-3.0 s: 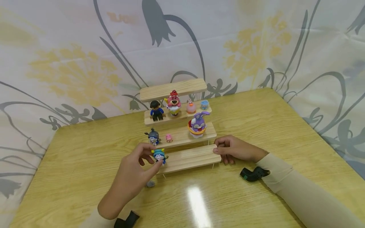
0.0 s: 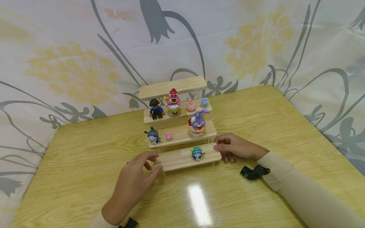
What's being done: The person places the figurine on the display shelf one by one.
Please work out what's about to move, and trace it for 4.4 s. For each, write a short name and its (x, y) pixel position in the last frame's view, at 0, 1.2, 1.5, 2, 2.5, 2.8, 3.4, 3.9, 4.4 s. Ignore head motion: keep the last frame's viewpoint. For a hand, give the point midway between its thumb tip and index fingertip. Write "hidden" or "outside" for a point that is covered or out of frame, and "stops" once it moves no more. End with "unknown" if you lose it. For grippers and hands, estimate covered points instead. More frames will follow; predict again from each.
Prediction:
pink and red piglet figurine: (125, 171) (125, 171) (125, 171) (126, 168) (140, 168) (150, 166) (176, 158) (181, 158) (180, 157)
left hand: (162, 161) (132, 162) (132, 165) (134, 163) (148, 163) (157, 161) (181, 155) (186, 157) (185, 156)

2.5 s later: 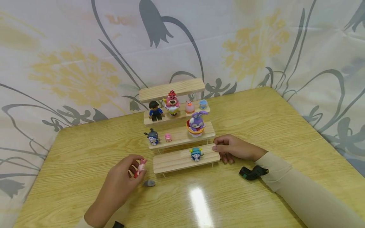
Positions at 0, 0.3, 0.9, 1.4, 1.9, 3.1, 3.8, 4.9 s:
pink and red piglet figurine: (140, 168) (150, 166) (175, 159) (181, 158) stops
small gray animal figurine: (149, 183) (149, 183) hidden hidden hidden (149, 183) (151, 180) (152, 159)
left hand: (148, 164) (157, 161) (180, 156) (185, 157) (184, 156) (151, 182) (155, 182) (157, 159)

